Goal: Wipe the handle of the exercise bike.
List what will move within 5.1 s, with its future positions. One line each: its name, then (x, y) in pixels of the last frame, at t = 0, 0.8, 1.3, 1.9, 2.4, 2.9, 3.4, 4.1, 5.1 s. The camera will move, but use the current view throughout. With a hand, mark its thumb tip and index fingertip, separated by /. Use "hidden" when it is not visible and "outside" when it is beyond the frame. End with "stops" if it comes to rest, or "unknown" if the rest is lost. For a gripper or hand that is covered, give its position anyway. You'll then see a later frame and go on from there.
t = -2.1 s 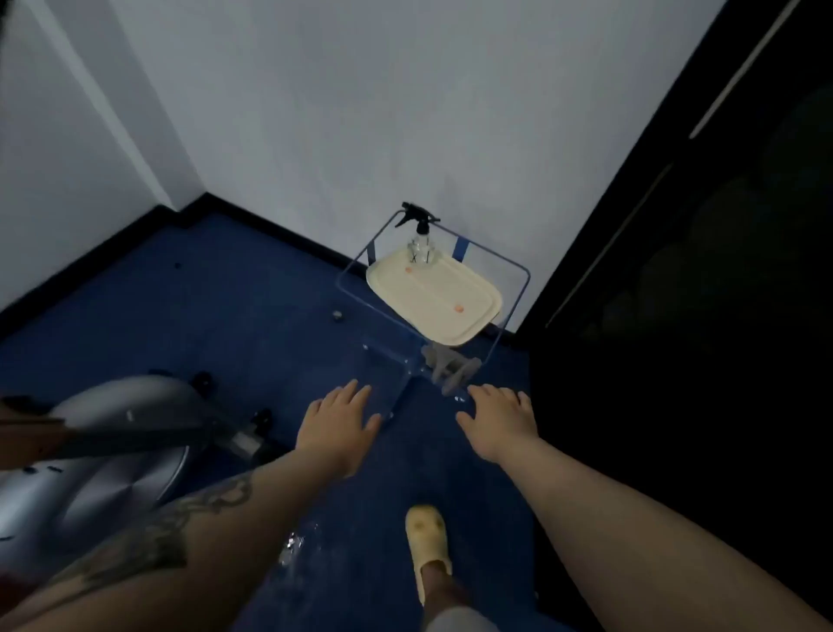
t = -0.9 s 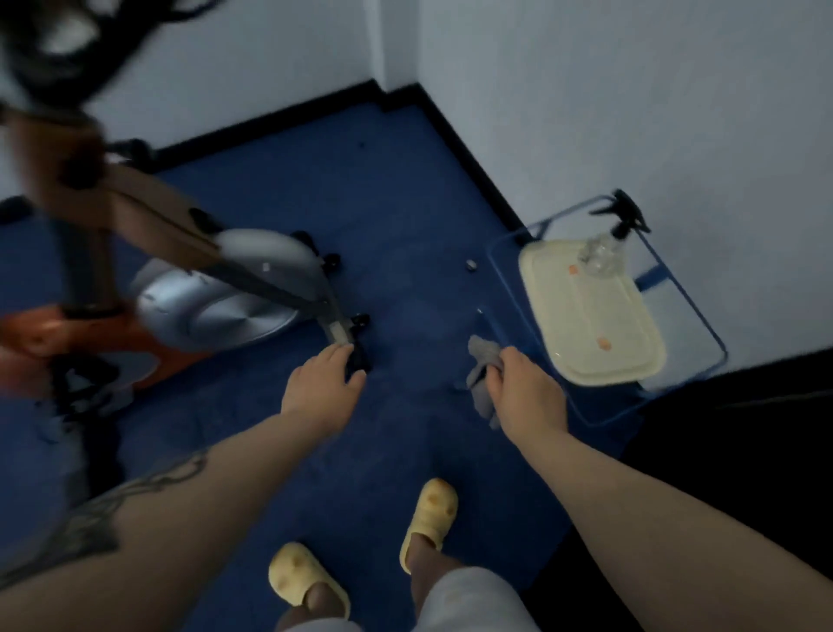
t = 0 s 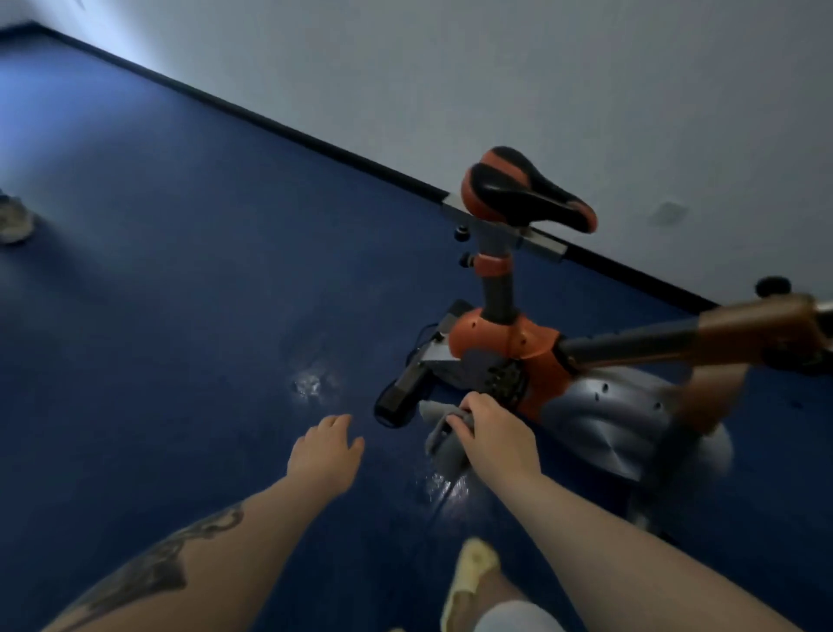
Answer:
gray rag: (445, 435) (339, 267) (361, 217) (411, 157) (460, 137) (544, 138) (622, 138) (726, 183) outside
left hand: (361, 434)/(348, 410) (295, 250)/(293, 247) (303, 176)/(307, 180) (383, 129)/(387, 136) (459, 114)/(461, 123) (541, 132)/(545, 143) (641, 135)/(637, 146) (745, 192)/(748, 206) outside
right hand: (450, 413)/(462, 421) (340, 248)/(349, 253) (373, 202)/(374, 209) (421, 152)/(421, 156) (470, 138)/(465, 141) (550, 139)/(545, 143) (633, 142)/(626, 146) (735, 195)/(722, 193) outside

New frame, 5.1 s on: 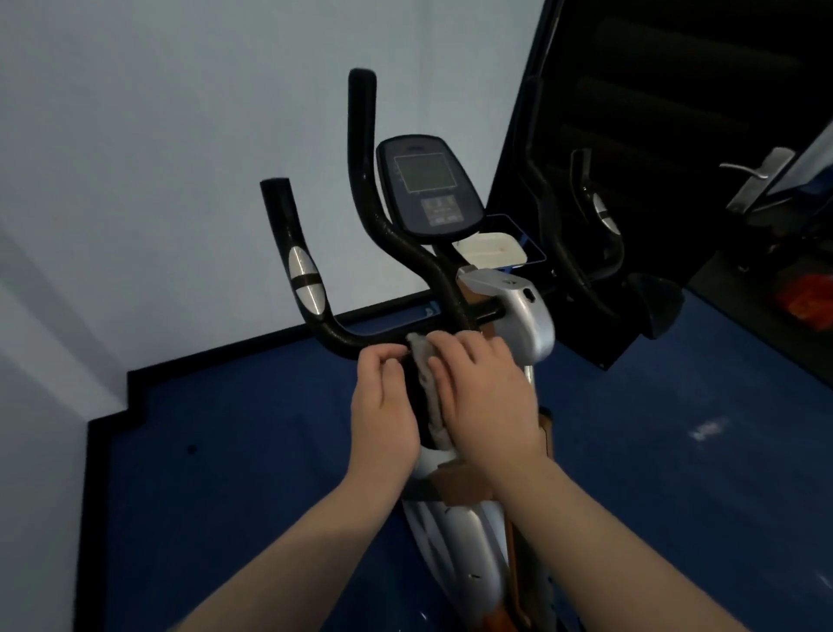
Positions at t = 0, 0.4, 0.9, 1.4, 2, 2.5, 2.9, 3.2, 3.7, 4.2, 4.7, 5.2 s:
gray rag: (428, 384) (443, 373) (455, 390) (437, 379) (437, 387) (408, 349) (476, 300) (463, 342) (492, 428) (444, 343) (418, 312) (418, 380)
left hand: (388, 358)/(413, 353) (385, 359)/(412, 354) (384, 360)/(413, 354) (386, 362)/(412, 357) (387, 382)/(416, 377) (383, 382)/(420, 375) (388, 365)/(411, 350) (411, 339)/(443, 331) (402, 349)/(436, 340) (394, 352)/(424, 342) (393, 355)/(424, 349) (373, 356)/(424, 352)
right hand: (438, 357)/(433, 339) (453, 338)/(448, 338) (470, 361)/(468, 358) (443, 349)/(437, 337) (427, 409)/(412, 375) (427, 374)/(422, 343) (489, 309)/(472, 292) (483, 332)/(461, 335) (521, 403)/(495, 398) (461, 322)/(451, 334) (418, 336)/(417, 310) (417, 410)/(411, 368)

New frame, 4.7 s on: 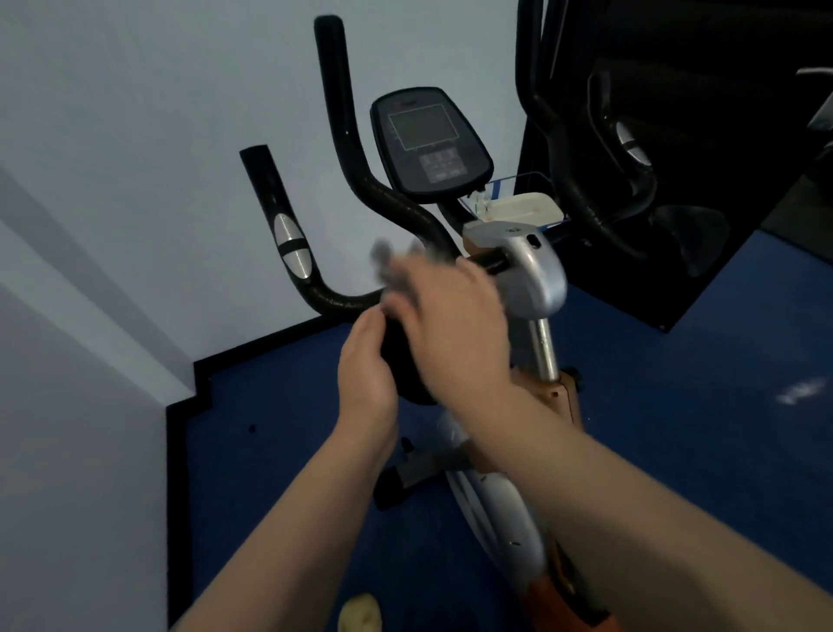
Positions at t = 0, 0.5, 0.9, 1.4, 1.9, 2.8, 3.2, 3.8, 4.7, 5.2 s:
gray rag: (393, 263) (393, 333) (452, 204) (448, 238) (475, 278) (440, 225) (415, 211) (346, 161) (352, 153) (357, 152)
left hand: (378, 312)/(409, 304) (354, 314)/(408, 307) (384, 237)/(403, 228) (430, 271)/(423, 241) (434, 280)/(433, 250) (358, 224)/(364, 226) (346, 215)/(359, 216) (345, 216)/(357, 221) (327, 180)/(340, 183) (324, 177)/(338, 183)
right hand: (395, 288)/(393, 262) (393, 363)/(386, 321) (435, 206)/(436, 185) (433, 248)/(438, 232) (463, 284)/(465, 272) (423, 230)/(429, 225) (403, 224)/(405, 208) (330, 166)/(340, 158) (340, 169)/(343, 156) (338, 158)/(356, 154)

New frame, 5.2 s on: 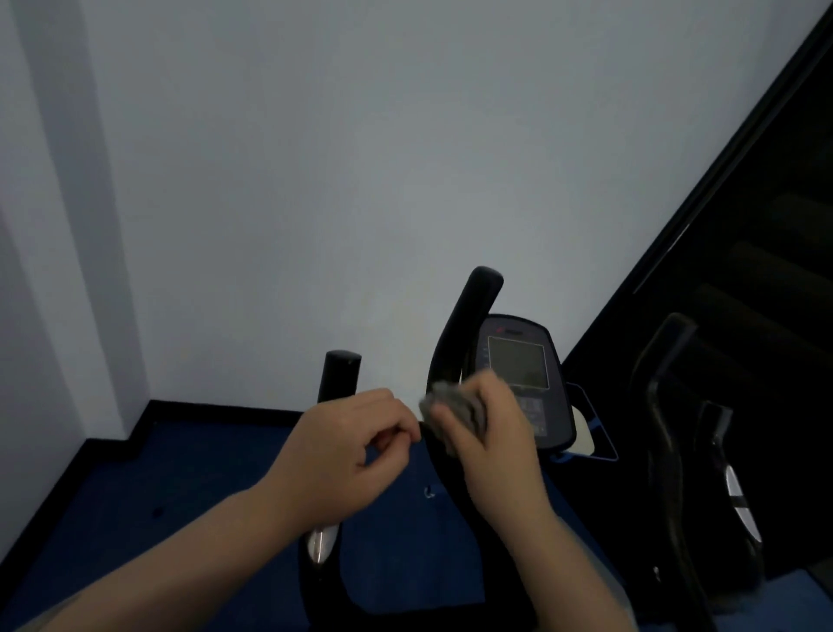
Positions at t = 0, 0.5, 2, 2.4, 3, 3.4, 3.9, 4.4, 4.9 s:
gray rag: (454, 409) (518, 286) (464, 450) (467, 468) (509, 576) (479, 484) (496, 348) (444, 309) (410, 362)
right hand: (430, 402)/(453, 413) (490, 276)/(501, 270) (456, 431)/(451, 442) (452, 453)/(456, 451) (489, 561)/(498, 535) (463, 476)/(468, 453) (473, 348)/(500, 319) (438, 296)/(457, 296) (405, 350)/(411, 331)

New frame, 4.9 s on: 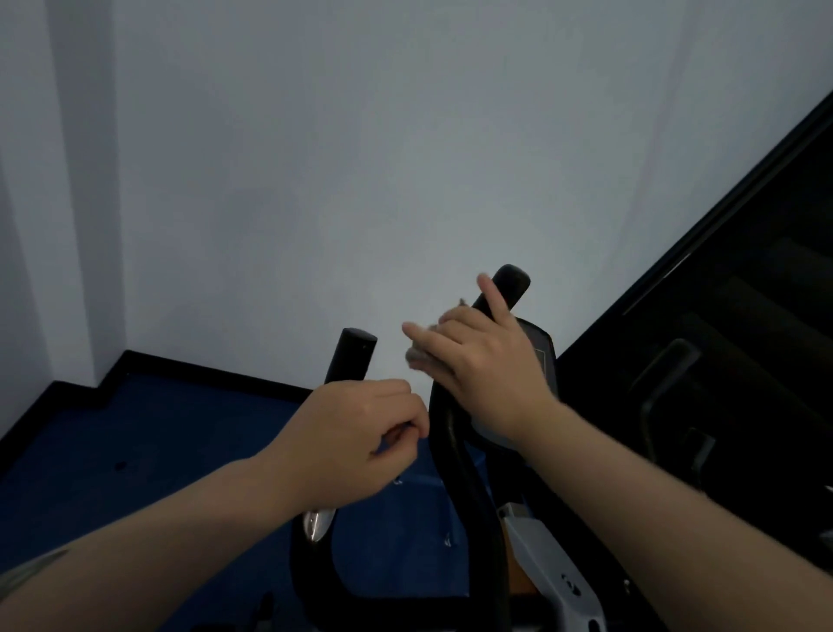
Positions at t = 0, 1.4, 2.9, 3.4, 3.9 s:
gray rag: (422, 352) (447, 467) (515, 612) (516, 556) (482, 551)
left hand: (416, 432)/(424, 447) (409, 428)/(416, 441) (472, 585)/(488, 600) (439, 627)/outside (437, 620)/(463, 620)
right hand: (419, 340)/(426, 321) (442, 477)/(435, 442) outside/(522, 576) (530, 576)/(518, 541) (459, 566)/(463, 538)

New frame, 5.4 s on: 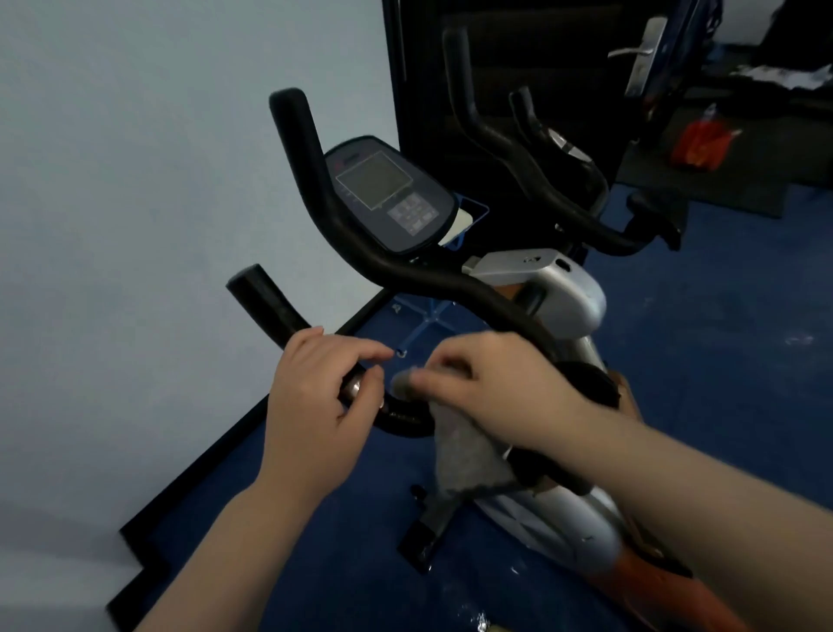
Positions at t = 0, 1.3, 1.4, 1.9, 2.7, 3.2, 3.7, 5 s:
gray rag: (462, 443) (358, 354) (323, 312) (364, 365) (427, 378) (474, 352) (326, 344) (255, 277)
left hand: (376, 366)/(391, 360) (279, 292)/(309, 280) (281, 288)/(312, 277) (268, 285)/(301, 277) (273, 293)/(299, 280) (276, 290)/(300, 278) (236, 294)/(260, 260) (220, 289)/(240, 244)
right hand: (399, 373)/(418, 382) (370, 353)/(359, 351) (329, 331)/(323, 334) (371, 379)/(374, 355) (431, 392)/(469, 348) (472, 356)/(494, 332) (299, 347)/(329, 284) (253, 265)/(271, 280)

